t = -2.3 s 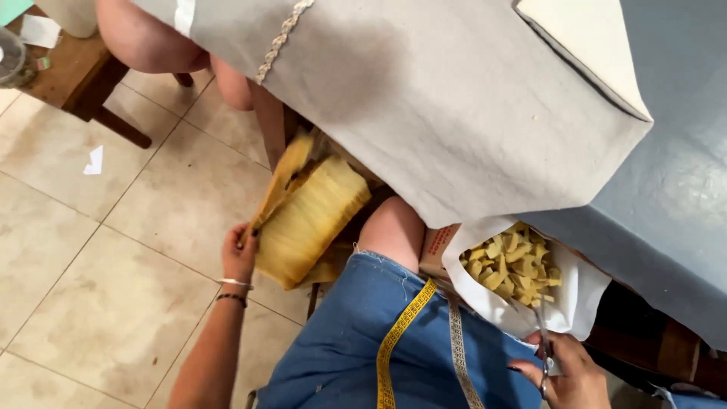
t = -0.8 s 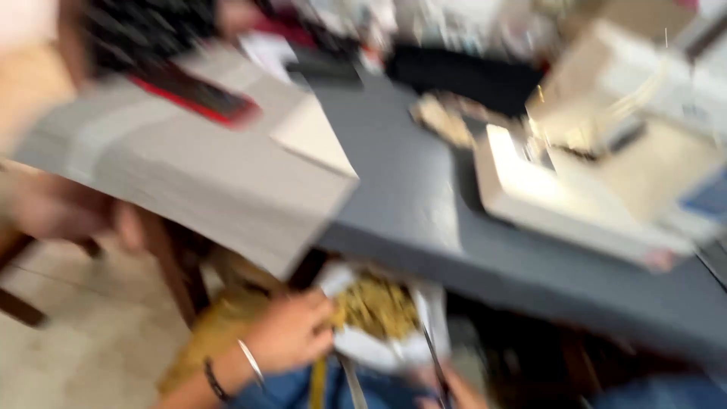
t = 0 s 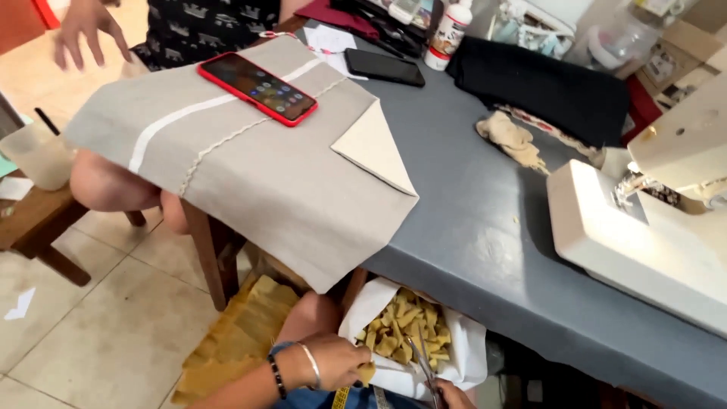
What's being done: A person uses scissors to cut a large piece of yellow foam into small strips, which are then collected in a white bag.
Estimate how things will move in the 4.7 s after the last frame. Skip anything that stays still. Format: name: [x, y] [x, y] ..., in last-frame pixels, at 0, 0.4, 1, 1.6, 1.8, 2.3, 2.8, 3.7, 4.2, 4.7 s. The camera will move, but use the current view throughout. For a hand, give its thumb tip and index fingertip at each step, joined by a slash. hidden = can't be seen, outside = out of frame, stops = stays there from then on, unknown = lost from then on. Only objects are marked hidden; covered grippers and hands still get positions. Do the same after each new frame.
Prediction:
metal scissors: [428, 373] [429, 396] [423, 366] [426, 369] [419, 367] [418, 375] [417, 367] [418, 363] [421, 360] [432, 360]
narrow yellow foam strip: [363, 373] [408, 340] [386, 341] [324, 336] [325, 339] [317, 339] [317, 334] [335, 338] [392, 325] [404, 332]
left hand: [360, 377]/[361, 368] [401, 349]/[406, 334] [381, 361]/[398, 320] [383, 341]/[394, 315] [384, 345]/[396, 321] [377, 339]/[389, 316] [376, 327]/[392, 312] [405, 347]/[410, 316] [372, 337]/[377, 322] [384, 343]/[392, 328]
right hand: [428, 389]/[424, 383] outside [408, 399]/[421, 404] [419, 403]/outside [406, 394]/[414, 403] [414, 401]/outside [406, 402]/outside [407, 396]/[413, 403] [412, 393]/[411, 401] [429, 397]/outside

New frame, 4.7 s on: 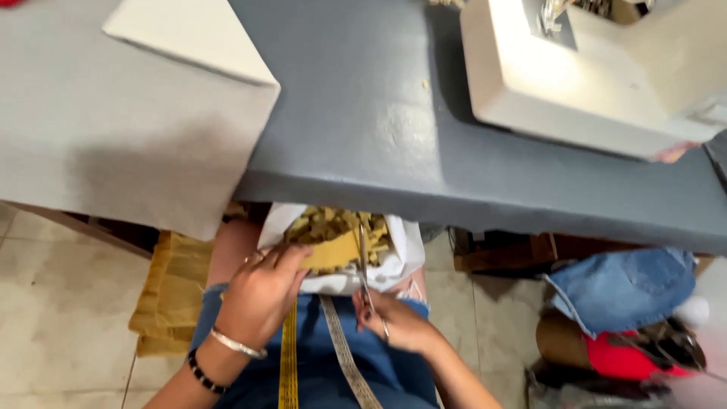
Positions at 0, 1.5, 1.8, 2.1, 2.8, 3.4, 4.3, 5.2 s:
narrow yellow foam strip: [324, 254] [333, 247] [328, 239] [337, 242] [341, 245] [348, 240] [341, 247] [343, 247]
left hand: [303, 273]/[308, 254] [313, 254]/[320, 244] [315, 252]/[316, 238] [319, 250]/[327, 240] [332, 262]/[333, 237] [333, 256]/[342, 243] [332, 267]/[333, 242] [341, 260]/[351, 236]
right hand: [362, 311]/[362, 320] [351, 305]/[353, 312] [360, 312]/[357, 323] [349, 304]/[351, 311] [356, 300]/[355, 308] [365, 314]/[365, 315] stops

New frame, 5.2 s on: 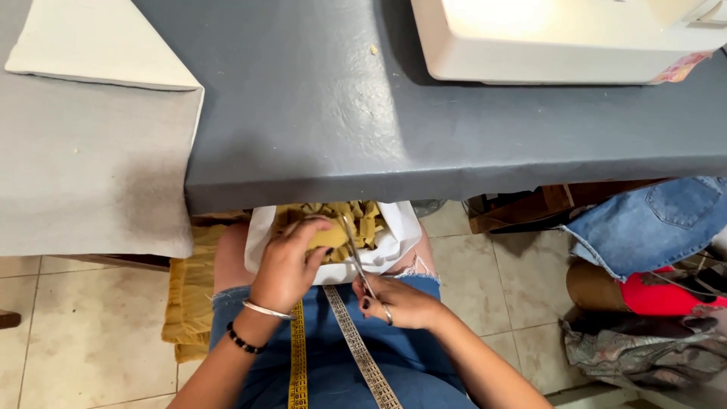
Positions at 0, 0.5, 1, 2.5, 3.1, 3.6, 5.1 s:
metal scissors: [356, 259] [365, 256] [352, 249] [361, 253] [349, 256] [335, 260] [485, 239]
narrow yellow foam strip: [324, 236] [318, 227] [324, 230] [320, 221] [315, 220] hidden hidden
left hand: [324, 249]/[329, 224] [322, 240]/[319, 220] [328, 249]/[328, 233] [309, 234]/[311, 218] [307, 232]/[312, 216] [309, 233]/[298, 236] [351, 206]/[349, 203]
right hand: [359, 298]/[361, 301] [360, 297]/[366, 289] [346, 287]/[363, 288] [359, 283]/[360, 292] [346, 292]/[349, 295] [335, 295]/[343, 299] [423, 239]/[447, 246]

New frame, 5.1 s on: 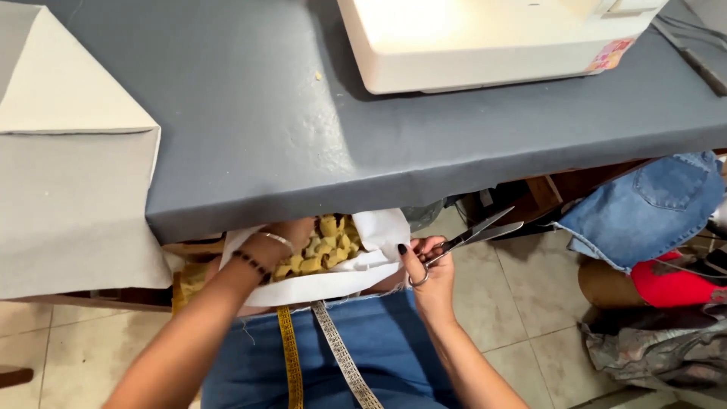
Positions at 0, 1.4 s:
metal scissors: [460, 239] [434, 239]
left hand: [331, 223]/[330, 220] [326, 264]/[337, 249]
right hand: [400, 245]/[424, 250] [385, 270]/[403, 255]

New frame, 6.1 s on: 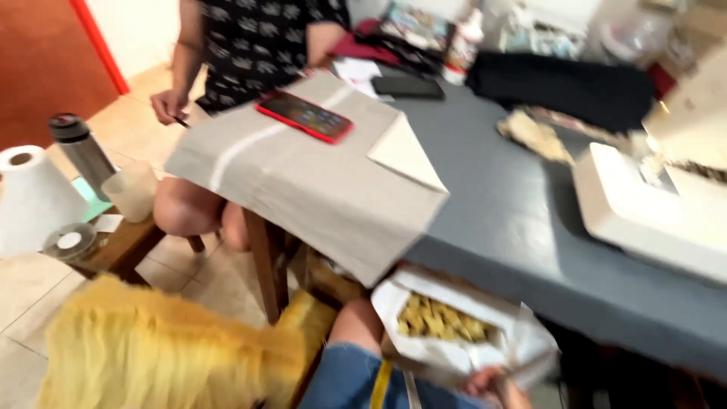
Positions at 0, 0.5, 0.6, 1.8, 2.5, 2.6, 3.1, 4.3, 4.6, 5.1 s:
metal scissors: hidden [462, 380] [472, 377] [456, 352] [444, 370] [451, 376] [452, 372] [469, 378] [457, 367] [457, 358]
large yellow foam piece: [165, 350] [368, 278] [376, 286] [350, 293] [374, 367] [381, 372] [384, 368] [370, 349] [382, 365] [378, 372]
white bag of foam scraps: [460, 326] [484, 328] stops
left hand: [266, 397]/[268, 374] [444, 343]/[421, 298] [457, 349]/[429, 300] [434, 347]/[427, 317] [411, 344]/[401, 325] [417, 356]/[420, 335] [426, 327]/[427, 317] [436, 317]/[405, 311] [430, 328]/[412, 328] [433, 324]/[401, 315]
right hand: [484, 372]/[483, 383] outside/[470, 399] outside/[477, 391] [439, 399]/[462, 387] outside/[467, 376] outside/[455, 354] [455, 408]/[475, 386] outside/[478, 407] outside/[471, 385] outside/[441, 343]

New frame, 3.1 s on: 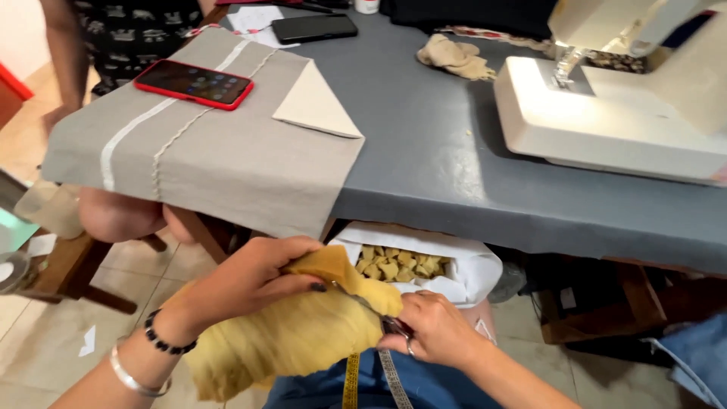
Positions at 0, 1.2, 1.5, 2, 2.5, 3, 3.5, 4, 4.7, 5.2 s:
metal scissors: [377, 315] [391, 317] [383, 309] [383, 300] [378, 305] [385, 305] [390, 298] [387, 303] [393, 300] [390, 292]
large yellow foam piece: [284, 329] [277, 313] [291, 325] [293, 332] [282, 326] [293, 310] [299, 322] [298, 325] [303, 330] [302, 315]
left hand: [322, 281]/[329, 270] [343, 268]/[310, 268] [339, 279]/[319, 284] [347, 275]/[311, 273] [344, 276]/[320, 278] [352, 271]/[326, 265] [359, 271]/[353, 272] [355, 274]/[328, 276] [366, 276]/[336, 278] [375, 276]/[364, 279]
right hand: [380, 346]/[403, 322] [396, 385]/[407, 340] [383, 372]/[401, 321] [373, 359]/[370, 289] [377, 352]/[377, 326] [384, 377]/[396, 331] [389, 347]/[407, 324] [375, 356]/[372, 252] [397, 358]/[407, 337] [392, 340]/[400, 317]

